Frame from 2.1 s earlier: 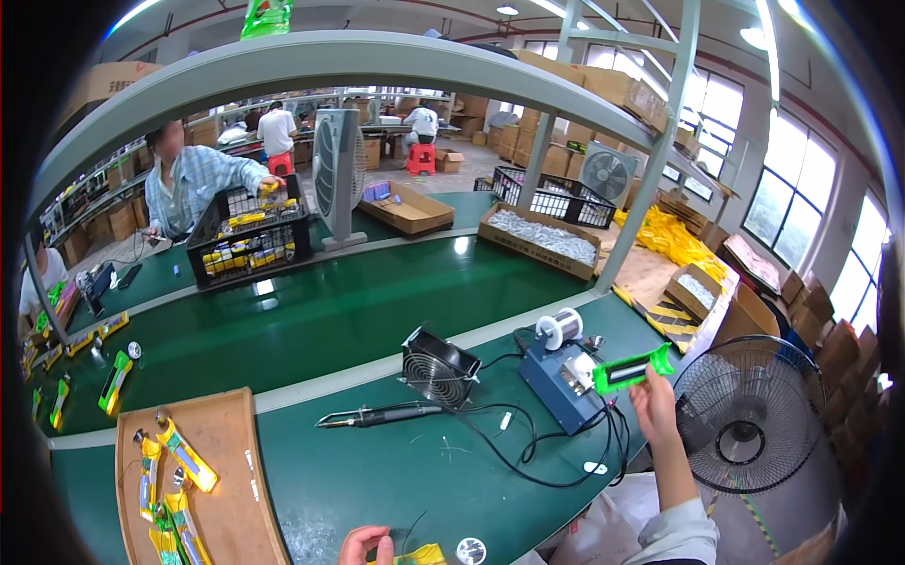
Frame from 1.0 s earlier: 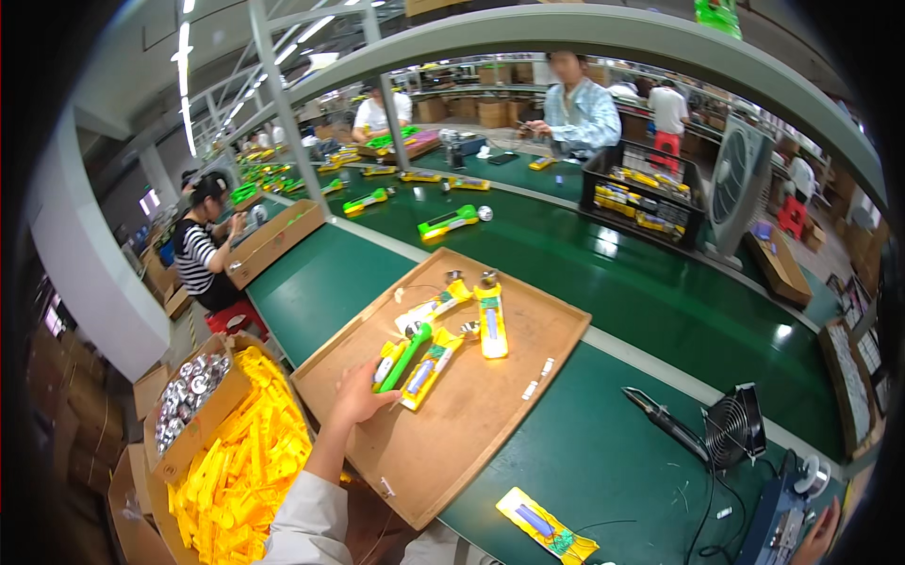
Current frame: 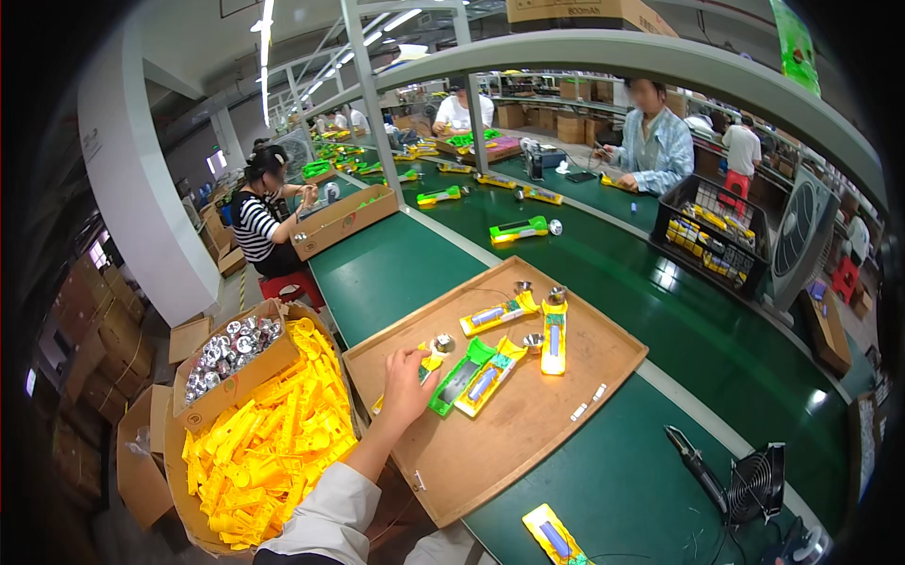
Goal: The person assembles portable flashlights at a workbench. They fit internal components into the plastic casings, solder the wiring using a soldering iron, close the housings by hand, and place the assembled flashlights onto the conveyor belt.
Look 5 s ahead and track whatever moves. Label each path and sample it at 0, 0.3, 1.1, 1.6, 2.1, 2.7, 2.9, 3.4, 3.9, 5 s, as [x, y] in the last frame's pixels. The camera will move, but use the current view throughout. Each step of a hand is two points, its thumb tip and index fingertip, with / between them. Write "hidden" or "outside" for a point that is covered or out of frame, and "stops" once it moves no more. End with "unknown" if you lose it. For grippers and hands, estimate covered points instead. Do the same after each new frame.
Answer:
green flashlight casing half: [461, 377] [471, 363] [628, 543] [619, 556] [619, 556] [619, 556] [608, 555] outside stops
soldering iron with solder feed tube: [700, 470] [700, 470] [700, 470] [706, 477] [702, 489] [704, 523] [711, 527] [722, 537] [713, 555] outside
left hand: [440, 379]/[429, 354] [457, 396]/[442, 374] [592, 541]/[625, 518] [669, 474]/[685, 461] [695, 492]/[704, 487] [601, 535]/[606, 518] [582, 523]/[582, 505] [598, 558]/[607, 546] [592, 555]/[596, 551] [580, 558]/[585, 554]
right hand: [771, 563]/[776, 555] outside/[747, 559] outside outside [684, 559]/[687, 540] [747, 526]/[715, 518] [744, 528]/[719, 524] [731, 533]/[732, 532] [724, 548]/[730, 551] outside

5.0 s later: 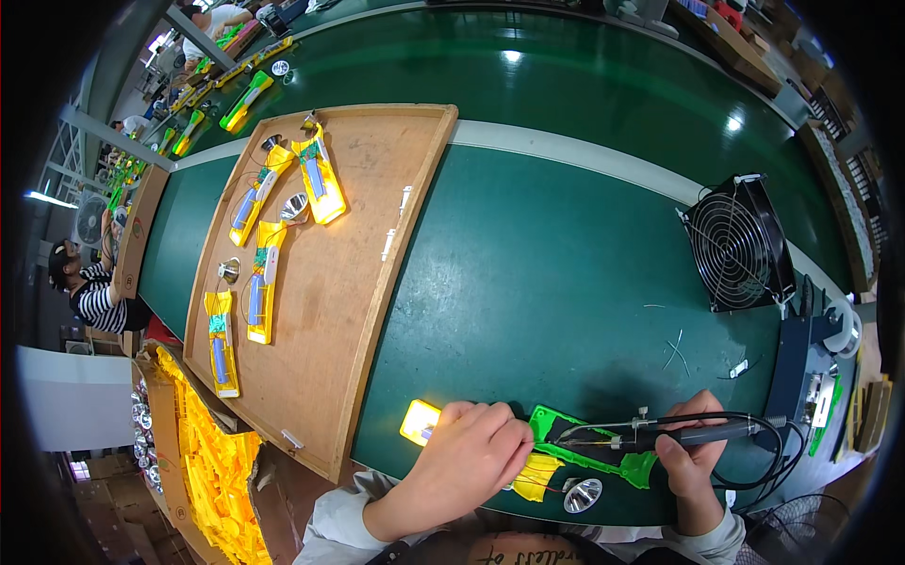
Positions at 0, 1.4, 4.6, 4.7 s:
right hand: [660, 437]/[678, 424] [651, 444]/[668, 429] [645, 458]/[667, 439] [646, 458]/[668, 439]

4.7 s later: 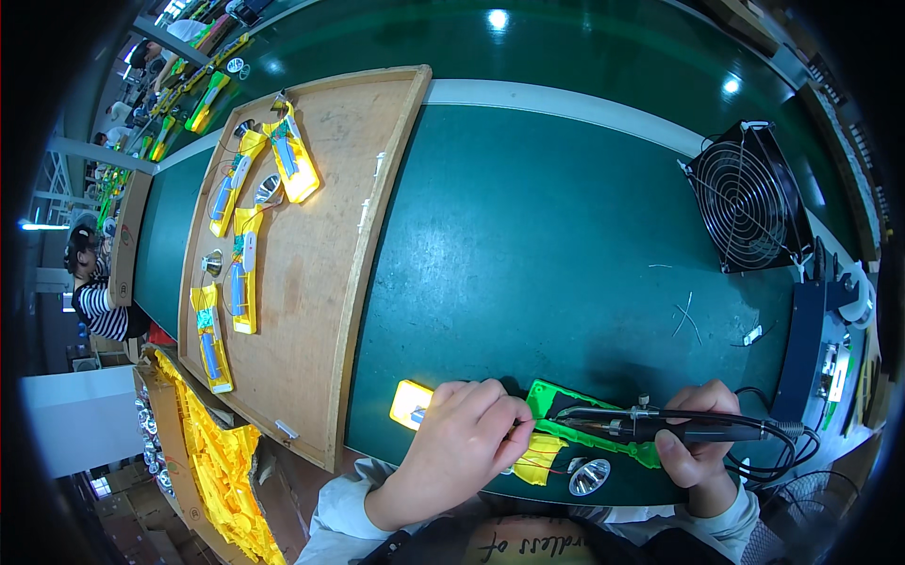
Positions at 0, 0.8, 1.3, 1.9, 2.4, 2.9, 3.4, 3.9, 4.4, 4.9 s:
soldering iron with solder feed tube: [658, 428] [725, 374] [716, 363] [654, 422] [649, 422] [649, 423] [648, 424] [648, 424] [671, 421] [669, 422]
right hand: [656, 438]/[679, 417] [741, 372]/[748, 365] [723, 363]/[737, 355] [647, 428]/[669, 414] [639, 429]/[663, 415] [638, 429]/[662, 415] [637, 430]/[661, 416] [635, 431]/[660, 417] [661, 426]/[685, 410] [660, 426]/[685, 412]

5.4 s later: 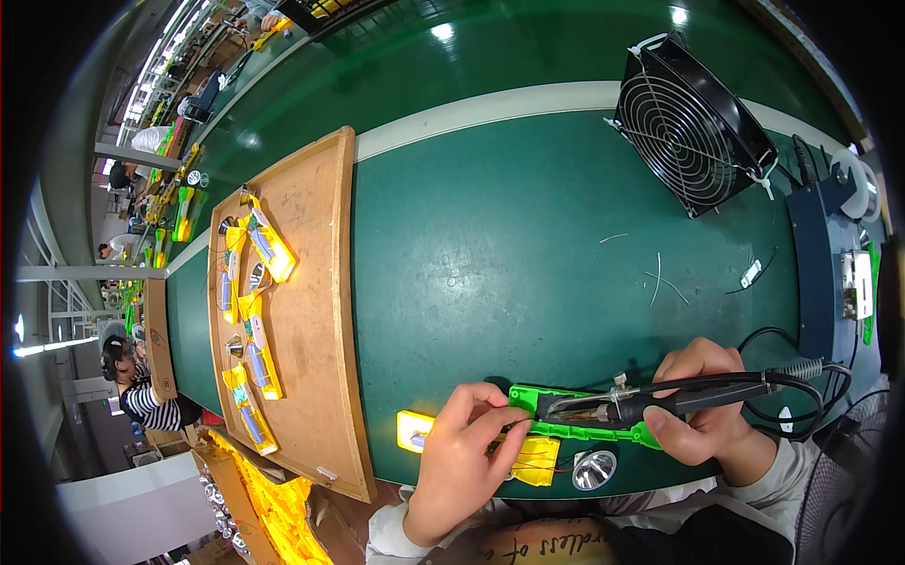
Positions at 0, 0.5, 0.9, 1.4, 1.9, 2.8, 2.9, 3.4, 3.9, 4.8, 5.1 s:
soldering iron with solder feed tube: [653, 404] [651, 404] [639, 410] [635, 411] [635, 411] [634, 412] [635, 413] [636, 413] [642, 414] [688, 374] [691, 373]
right hand: [643, 412]/[671, 392] [641, 413]/[668, 390] [629, 421]/[652, 397] [624, 422]/[645, 400] [623, 425]/[647, 404] [624, 424]/[648, 402] [624, 423]/[648, 403] [624, 423]/[651, 405] [631, 424]/[658, 405] [689, 382]/[713, 357] [692, 378]/[717, 352]

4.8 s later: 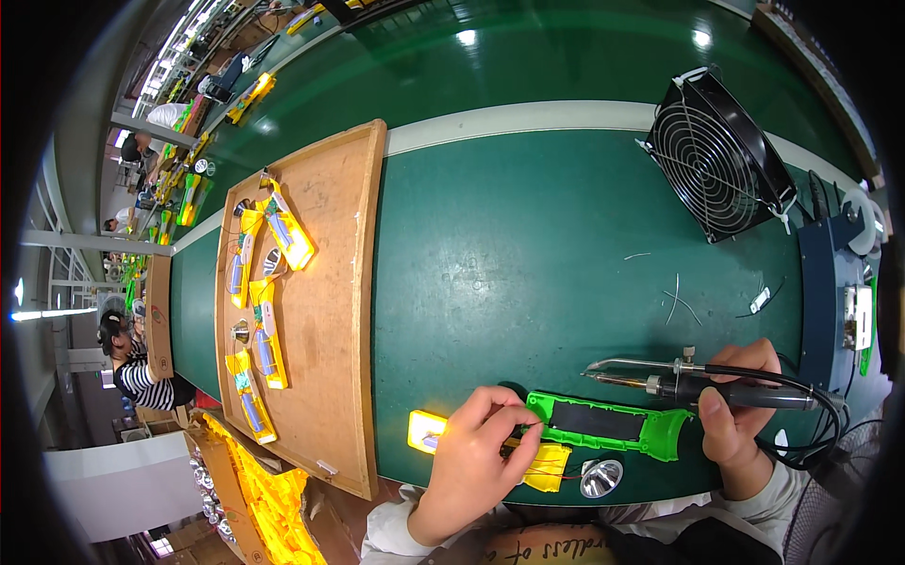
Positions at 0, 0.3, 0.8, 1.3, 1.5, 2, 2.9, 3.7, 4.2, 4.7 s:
soldering iron with solder feed tube: [699, 390] [701, 389] [704, 384] [694, 383] [694, 385] [673, 412] [654, 421] [703, 391] [709, 368] [710, 365]
right hand: [699, 397]/[723, 375] [703, 394]/[726, 371] [710, 388]/[729, 366] [700, 387]/[719, 366] [701, 388]/[723, 368] [677, 418]/[698, 392] [649, 434]/[673, 408] [713, 397]/[730, 371] [715, 370]/[733, 355] [714, 366]/[731, 348]

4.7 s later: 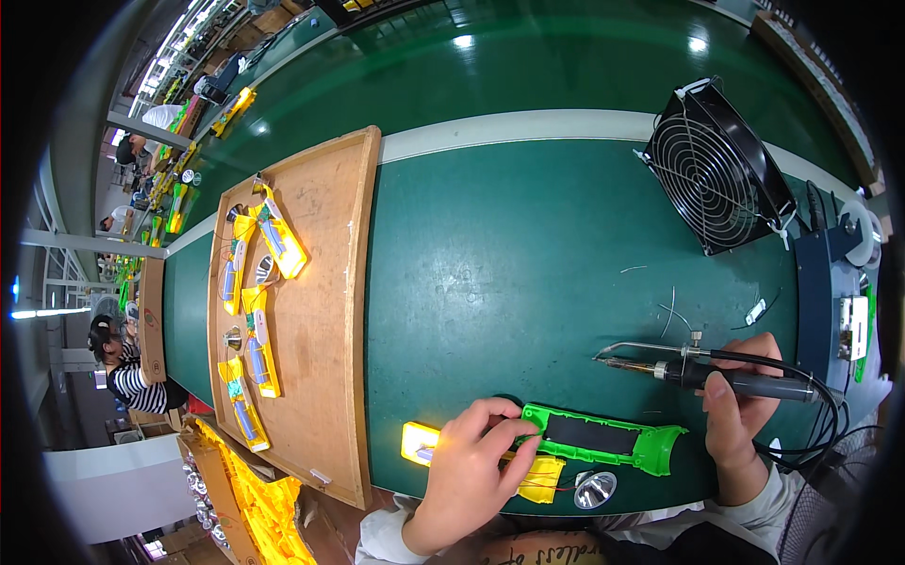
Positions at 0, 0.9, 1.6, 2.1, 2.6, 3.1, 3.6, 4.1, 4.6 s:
green flashlight casing half: [601, 438] [601, 438] [598, 438] [592, 441] [591, 442] [591, 442] [528, 417] [518, 428] [518, 428]
soldering iron with solder feed tube: [704, 377] [702, 376] [699, 375] [696, 376] [693, 375] [700, 368] [706, 358] [704, 363] [712, 358]
right hand: [708, 379]/[726, 361] [705, 377]/[723, 360] [702, 375]/[722, 359] [700, 379]/[718, 364] [699, 378]/[717, 363] [700, 370]/[718, 359] [706, 356]/[722, 347] [707, 363]/[722, 353] [715, 354]/[731, 344]

